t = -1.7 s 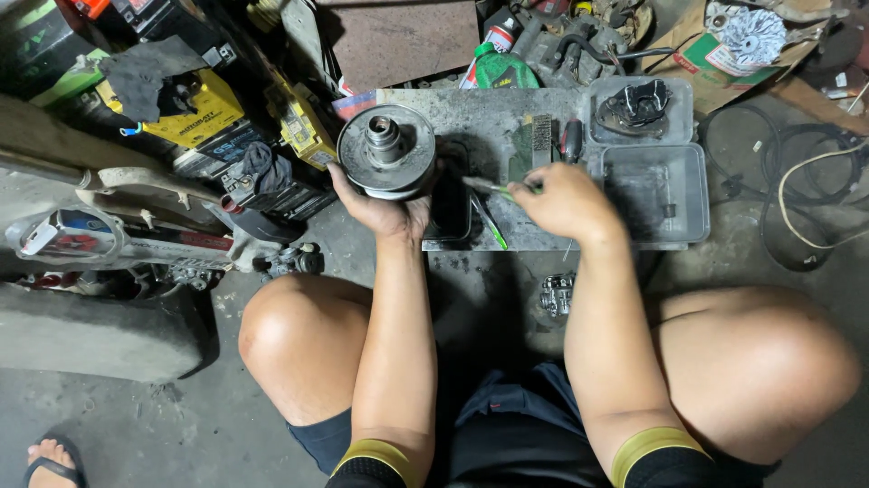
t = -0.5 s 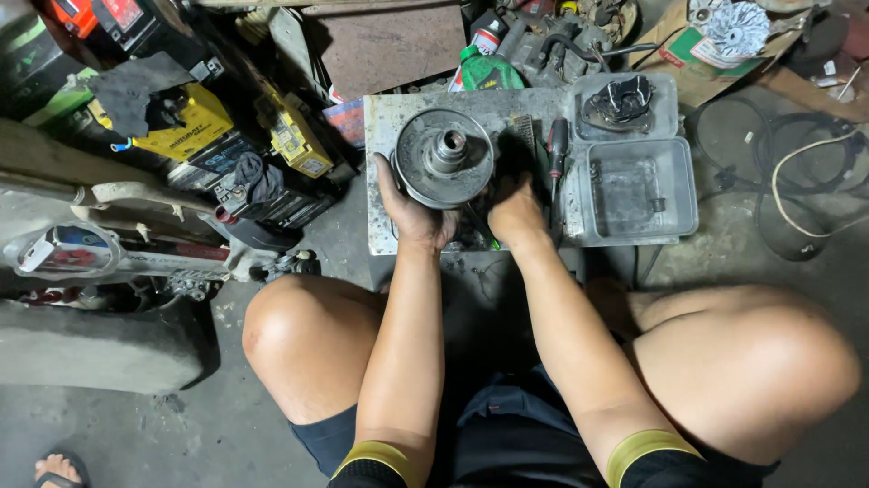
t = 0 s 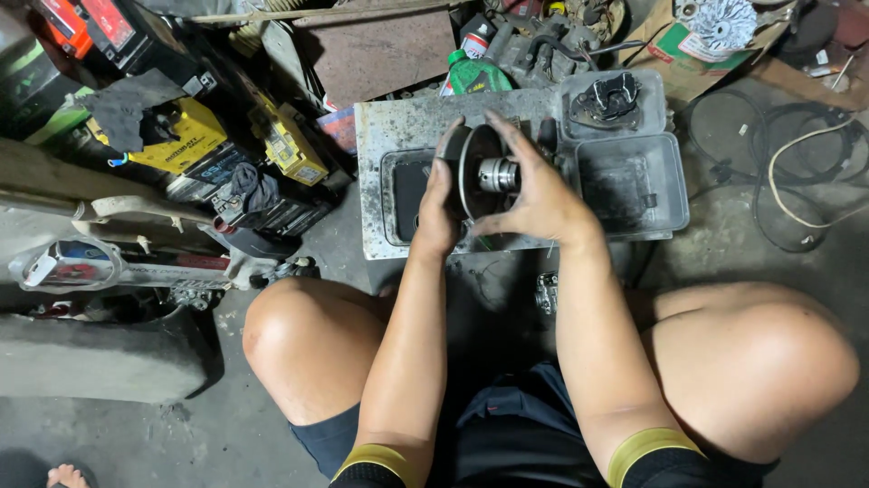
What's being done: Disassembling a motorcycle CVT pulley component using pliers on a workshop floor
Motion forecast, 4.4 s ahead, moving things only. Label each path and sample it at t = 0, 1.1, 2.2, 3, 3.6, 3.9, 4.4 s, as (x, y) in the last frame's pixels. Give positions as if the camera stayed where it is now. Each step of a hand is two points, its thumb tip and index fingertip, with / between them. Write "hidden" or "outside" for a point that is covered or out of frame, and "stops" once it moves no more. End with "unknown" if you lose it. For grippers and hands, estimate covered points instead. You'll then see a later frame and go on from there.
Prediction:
steel pulley half with shaft: (454, 174) (450, 169) (425, 163) (381, 161) (406, 175) (427, 183) (443, 184)
steel pulley half with center bore: (481, 174) (500, 172) (485, 166) (515, 145) (582, 170) (595, 189) (597, 191)
left hand: (439, 153)/(458, 121) (483, 206)/(454, 120) (419, 177)/(418, 116) (346, 183)/(348, 105) (323, 164)/(392, 108) (344, 159)/(429, 115) (352, 161)/(429, 115)
right hand: (468, 238)/(487, 115) (495, 190)/(492, 131) (463, 220)/(478, 116) (499, 194)/(519, 97) (559, 185)/(554, 76) (561, 198)/(556, 92) (566, 208)/(563, 88)

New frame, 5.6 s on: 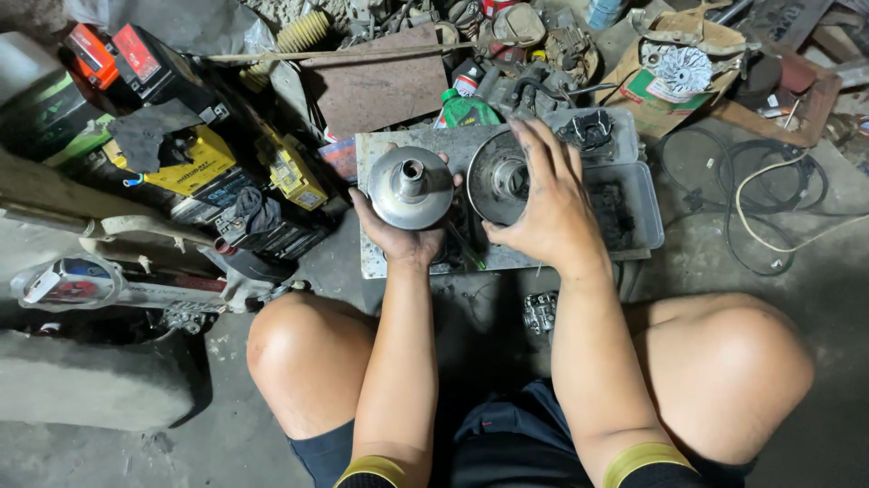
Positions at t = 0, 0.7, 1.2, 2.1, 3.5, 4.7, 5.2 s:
steel pulley half with shaft: (410, 187) (409, 183) (406, 194) (402, 194) (346, 186) (366, 185) (361, 188)
steel pulley half with center bore: (505, 179) (492, 178) (500, 195) (498, 177) (400, 219) (417, 225) (417, 225)
left hand: (345, 187)/(388, 147) (345, 184)/(389, 143) (333, 187)/(385, 145) (318, 200)/(360, 149) (278, 205)/(311, 150) (296, 198)/(337, 143) (292, 201)/(328, 151)
right hand: (487, 227)/(511, 114) (478, 228)/(503, 114) (549, 235)/(493, 119) (521, 184)/(474, 118) (405, 262)/(407, 204) (455, 215)/(456, 188) (460, 245)/(467, 237)

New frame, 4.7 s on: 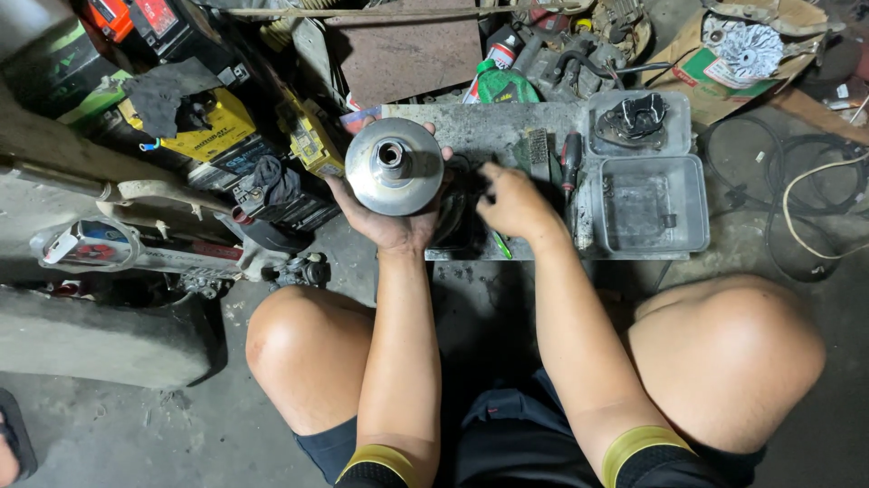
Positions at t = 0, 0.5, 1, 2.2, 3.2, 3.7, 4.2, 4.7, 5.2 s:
small green-handled brush: (496, 236) (498, 245) (487, 199) (483, 167) (514, 171) (505, 173) (505, 179) (521, 154) (504, 165)
left hand: (321, 175)/(366, 118) (317, 178)/(357, 126) (323, 176)/(366, 129) (329, 171)/(370, 151) (383, 168)/(348, 124) (369, 172)/(355, 122) (373, 174)/(358, 124) (341, 165)/(383, 137) (353, 159)/(391, 134)
right hand: (483, 200)/(485, 171) (484, 230)/(490, 222) (493, 203)/(494, 184) (498, 171)/(500, 172) (530, 168)/(535, 167) (523, 169)/(522, 169) (522, 181)/(524, 199) (534, 159)/(536, 157) (519, 164)/(527, 166)

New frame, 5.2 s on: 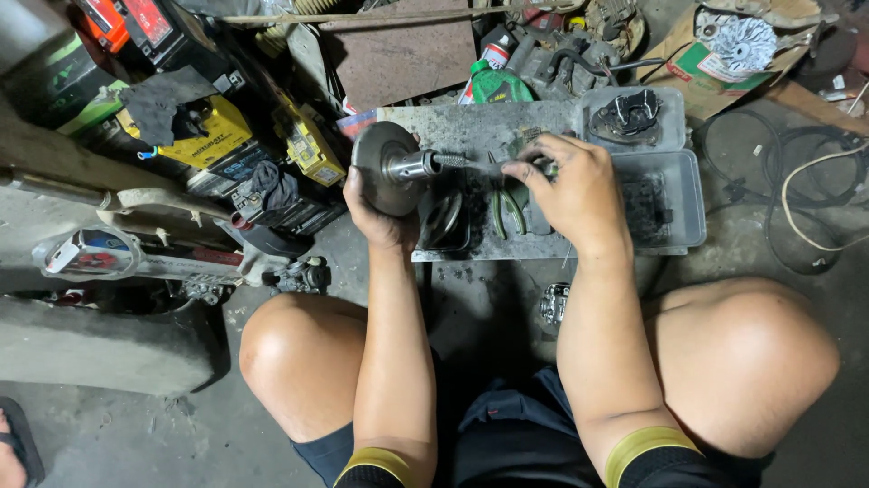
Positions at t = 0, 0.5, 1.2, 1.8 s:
steel pulley half with shaft: (390, 168) (398, 171) (410, 177) (430, 182)
left hand: (345, 164)/(383, 139) (370, 175)/(367, 123) (356, 155)/(402, 133) (382, 171)/(431, 130)

